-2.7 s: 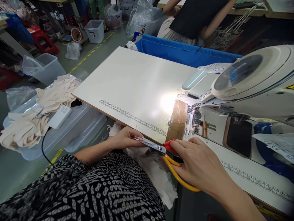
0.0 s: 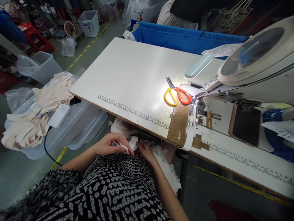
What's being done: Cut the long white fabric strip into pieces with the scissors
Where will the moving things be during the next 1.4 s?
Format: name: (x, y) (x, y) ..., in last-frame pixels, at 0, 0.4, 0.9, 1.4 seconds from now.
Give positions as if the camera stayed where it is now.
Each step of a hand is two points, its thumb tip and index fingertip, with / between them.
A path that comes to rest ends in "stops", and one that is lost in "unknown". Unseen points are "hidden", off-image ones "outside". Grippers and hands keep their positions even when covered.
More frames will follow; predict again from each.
long white fabric strip: (130, 145) (122, 143) (136, 143) (153, 154)
left hand: (125, 150)/(124, 150) (119, 139)/(125, 134) (108, 128)/(110, 118) (145, 150)/(143, 157)

